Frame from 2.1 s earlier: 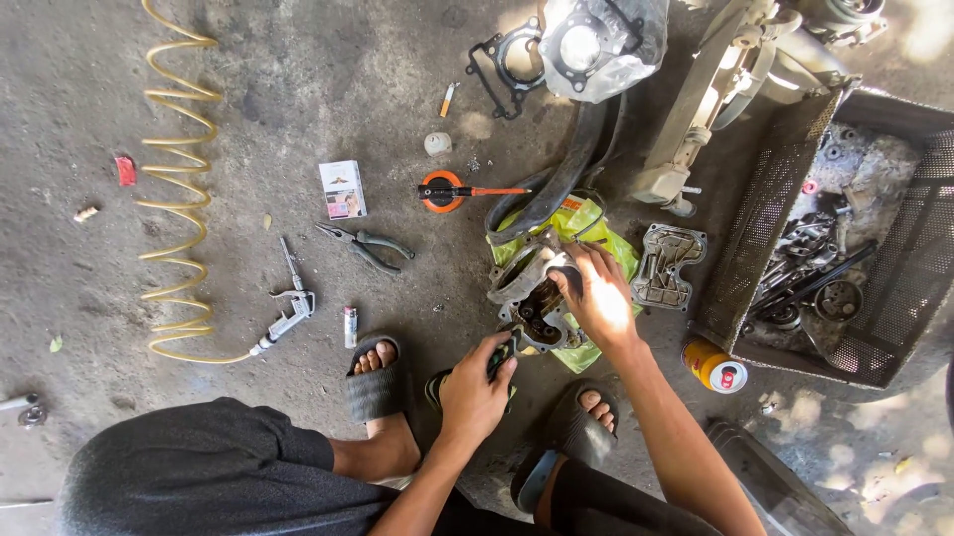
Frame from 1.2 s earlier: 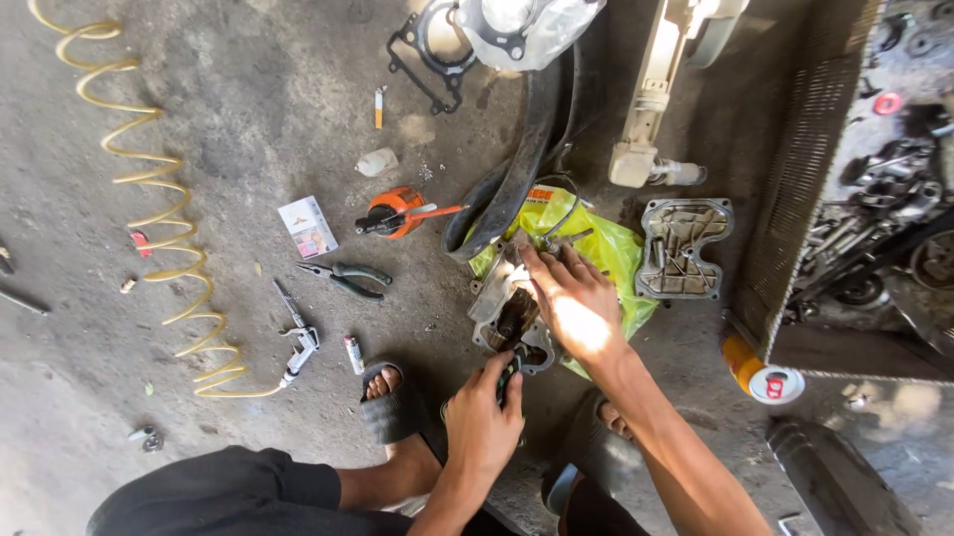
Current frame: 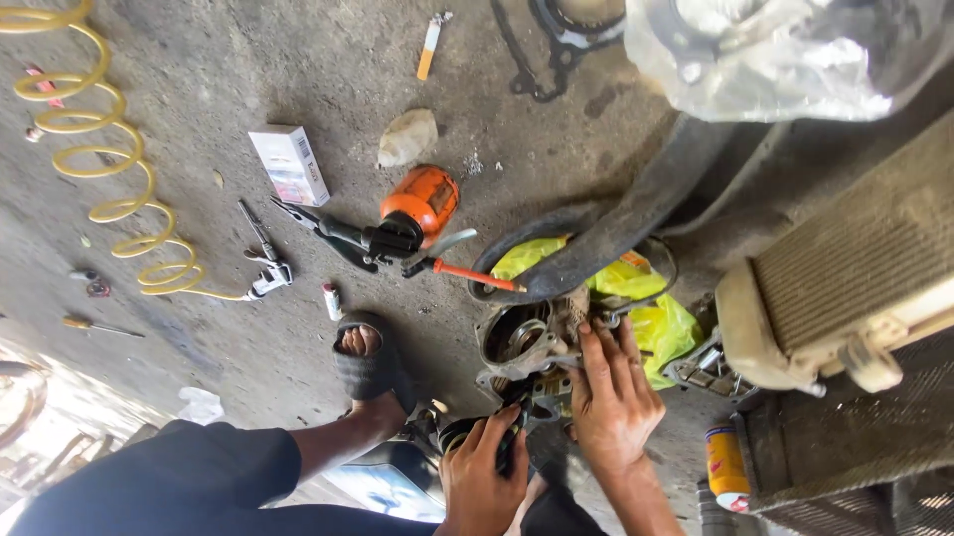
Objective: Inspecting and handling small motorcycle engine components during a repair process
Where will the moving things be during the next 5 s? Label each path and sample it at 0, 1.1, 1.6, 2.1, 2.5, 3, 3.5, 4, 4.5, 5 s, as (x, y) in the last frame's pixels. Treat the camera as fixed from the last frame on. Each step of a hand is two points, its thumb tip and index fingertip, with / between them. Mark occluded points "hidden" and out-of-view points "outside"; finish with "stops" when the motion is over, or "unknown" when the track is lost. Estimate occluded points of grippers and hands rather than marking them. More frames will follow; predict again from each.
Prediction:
metal engine cylinder head: (534, 357) (542, 335) (513, 364) (489, 372) (501, 351) (508, 342) (531, 320) (536, 324) (517, 328) (517, 341)
green and black striped cloth: (477, 436) (538, 446) (503, 477) (379, 452) (403, 399) (433, 431) (485, 377) (457, 369) (415, 368) (394, 400)
left hand: (521, 440)/(517, 411) (516, 405)/(514, 391) (473, 413)/(485, 400) (424, 459)/(433, 419) (461, 404)/(465, 377) (471, 387)/(474, 364) (496, 380)/(495, 362) (503, 383)/(508, 364) (479, 389)/(486, 372) (434, 410)/(441, 372)
right hand: (579, 357)/(588, 326) (577, 327)/(588, 304) (563, 336)/(572, 307) (543, 362)/(560, 326) (540, 344)/(572, 314) (549, 332)/(571, 300) (569, 327)/(586, 299) (580, 334)/(597, 299) (561, 325)/(583, 296) (567, 327)/(593, 296)

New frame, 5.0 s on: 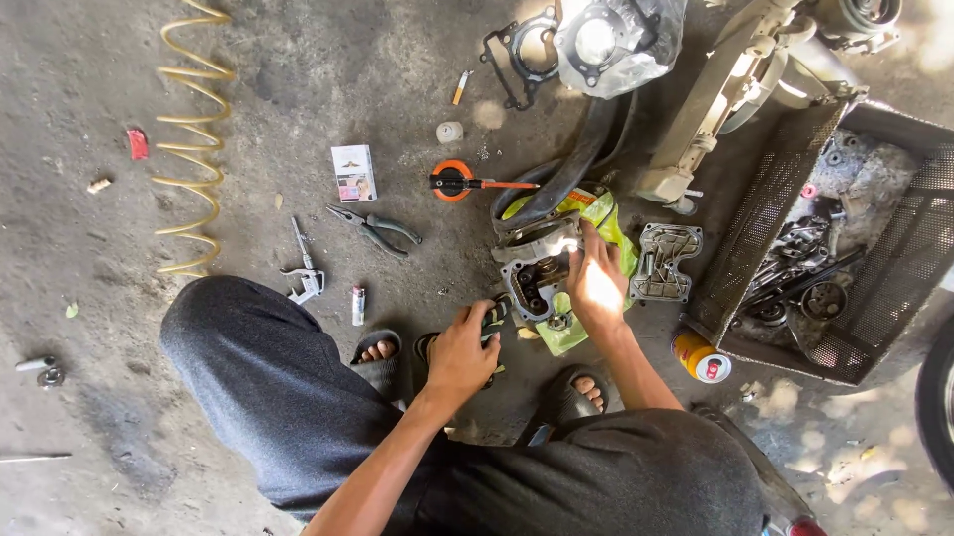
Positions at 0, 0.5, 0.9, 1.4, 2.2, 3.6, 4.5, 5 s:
metal engine cylinder head: (540, 272) (538, 266) (538, 263) (535, 261) (543, 268) (539, 245) (538, 253) (537, 258)
green and black striped cloth: (459, 342) (476, 338) (446, 332) (438, 332) (471, 337) (492, 326) (506, 330) (502, 349)
left hand: (494, 338)/(491, 309) (509, 323)/(504, 298) (510, 325)/(507, 302) (505, 324)/(503, 299) (518, 327)/(514, 304) (535, 314)/(527, 293) (536, 320)/(528, 304) (543, 331)/(539, 305)
right hand: (574, 244)/(583, 221) (533, 299)/(534, 287) (527, 303)/(530, 291) (527, 301)/(530, 289) (584, 222)/(575, 214) (562, 224)/(558, 204) (553, 231)/(551, 217) (556, 215)/(554, 207)

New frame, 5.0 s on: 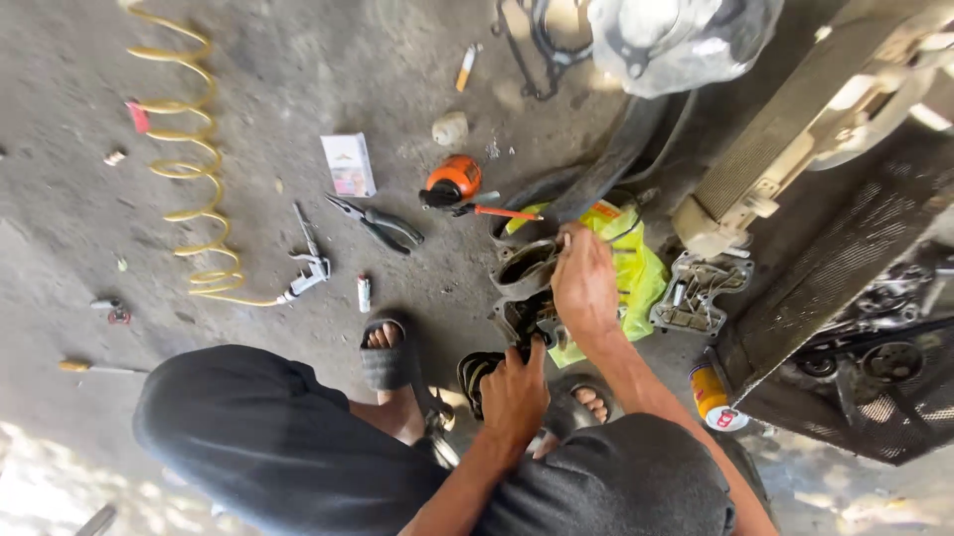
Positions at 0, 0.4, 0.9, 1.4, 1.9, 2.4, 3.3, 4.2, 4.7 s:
green and black striped cloth: (480, 378) (448, 386) (464, 375) (484, 378) (463, 356) (463, 357) (453, 368) (492, 362) (512, 397)
left hand: (530, 367)/(532, 336) (486, 388)/(479, 358) (500, 368)/(497, 350) (496, 360)/(489, 343) (499, 384)/(502, 353) (500, 375)/(499, 346) (492, 361)/(488, 341) (499, 356)/(488, 347) (498, 339)/(491, 337)
right hand: (564, 245)/(564, 235) (587, 259)/(588, 249) (615, 279)/(602, 264) (519, 305)/(568, 260) (540, 304)/(572, 263) (543, 294)/(575, 257) (548, 282)/(578, 253) (543, 291)/(578, 253) (548, 284)/(580, 250)

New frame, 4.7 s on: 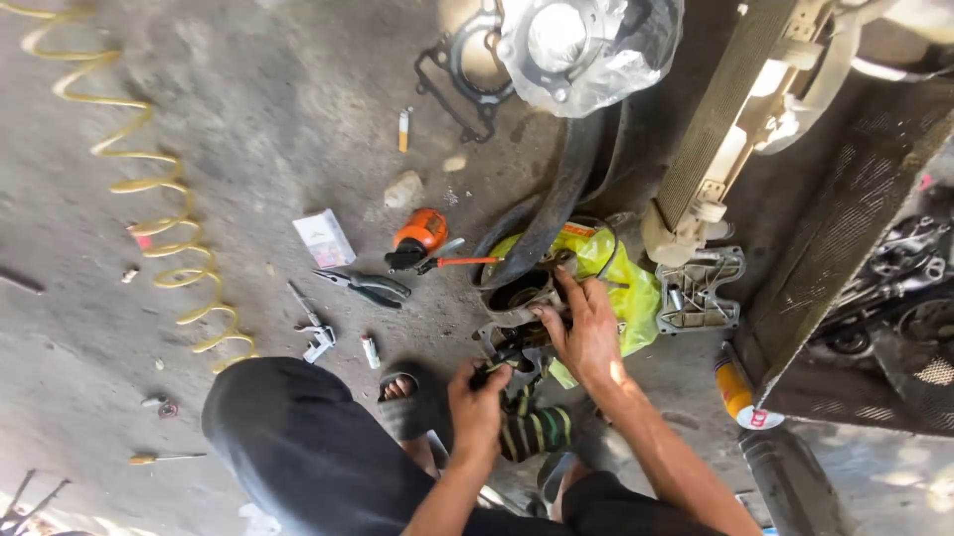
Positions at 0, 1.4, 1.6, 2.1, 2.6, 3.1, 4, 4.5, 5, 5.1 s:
metal engine cylinder head: (523, 316) (527, 360) (527, 360) (521, 347) (523, 306) (516, 286) (533, 275) (523, 291) (519, 312) (520, 319)
green and black striped cloth: (529, 429) (429, 376) (432, 372) (399, 379) (447, 388) (465, 318) (494, 353) (424, 318) (461, 381) (449, 396)
left hand: (504, 374)/(498, 373) (481, 362)/(478, 332) (486, 363)/(484, 331) (466, 383)/(474, 352) (475, 340)/(477, 317) (481, 341)/(487, 315) (491, 305)/(463, 283) (479, 328)/(489, 319) (468, 337)/(441, 294) (459, 352)/(445, 316)
right hand: (537, 311)/(560, 271) (597, 383)/(595, 367) (578, 385)/(584, 375) (539, 341)/(588, 299) (532, 285)/(566, 279) (531, 264)/(558, 272) (540, 260)/(567, 270) (540, 267)/(568, 271) (533, 286)/(568, 292) (531, 293)/(568, 298)

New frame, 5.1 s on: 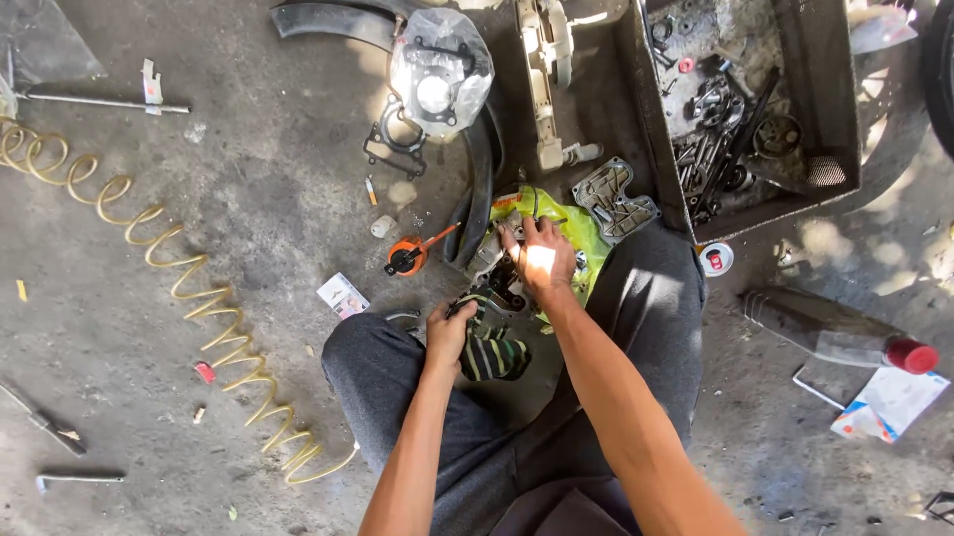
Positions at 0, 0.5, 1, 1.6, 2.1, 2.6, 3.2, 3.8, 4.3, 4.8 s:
metal engine cylinder head: (510, 271) (506, 261) (508, 250) (515, 262) stops
green and black striped cloth: (492, 351) (442, 315) (470, 292) (498, 326) (469, 391) (444, 378) (499, 414) (504, 420) (505, 406) (497, 387)
left hand: (479, 304)/(461, 298) (489, 300)/(482, 287) (495, 297)/(488, 283) (497, 286)/(479, 284) (503, 433)/(478, 420) (488, 405)/(449, 369) (510, 462)/(503, 370) (507, 418)/(489, 375) (518, 406)/(484, 364) (498, 353)/(499, 347)
right hand: (498, 232)/(527, 233) (498, 223)/(523, 223) (499, 219)/(523, 218) (505, 223)/(533, 223) (505, 216)/(537, 214) (472, 466)/(466, 393) (522, 413)/(505, 380) (523, 369)/(517, 386) (519, 378)/(516, 371) (504, 369)/(497, 361)

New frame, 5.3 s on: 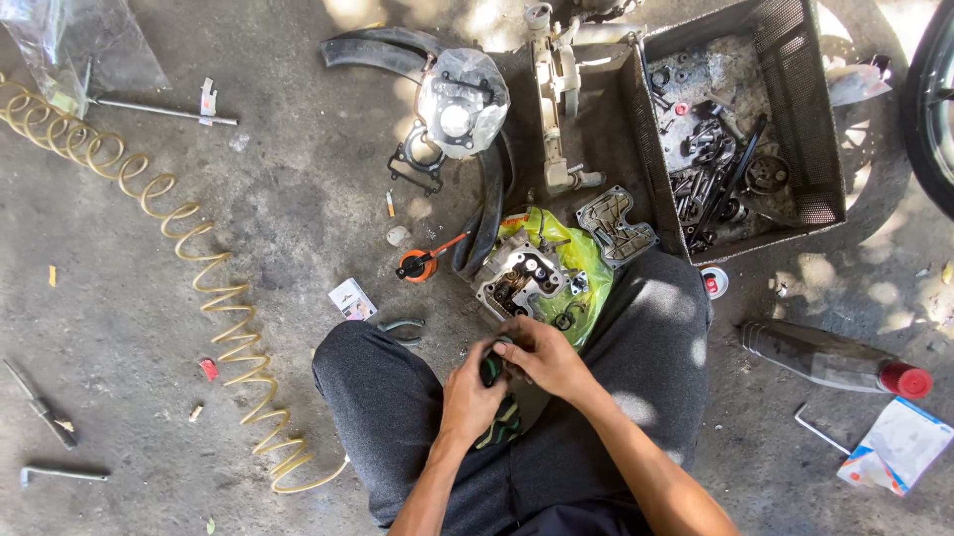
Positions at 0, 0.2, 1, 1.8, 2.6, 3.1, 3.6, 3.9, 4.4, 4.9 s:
metal engine cylinder head: (519, 280) (519, 280) (523, 273) (567, 284) (548, 320) (538, 299) (529, 301) (531, 305) (526, 304) (506, 290)
green and black striped cloth: (498, 395) (498, 403) (451, 348) (437, 345) (431, 347) (426, 366) (432, 364) (443, 360) (461, 368) (471, 363)
left hand: (505, 382)/(496, 350) (500, 375)/(495, 344) (465, 304)/(459, 300) (434, 301)/(436, 298) (422, 309)/(422, 304) (416, 324)/(417, 320) (426, 323)/(427, 322) (441, 322)/(441, 318) (471, 335)/(473, 326) (479, 327)/(477, 317)
right hand: (498, 351)/(500, 336) (504, 350)/(496, 333) (515, 278)/(558, 289) (574, 288)/(598, 279) (551, 310)/(513, 294) (537, 283)/(499, 281) (525, 283)/(500, 285) (523, 283)/(499, 291) (512, 292)/(492, 300) (496, 262)/(508, 238)

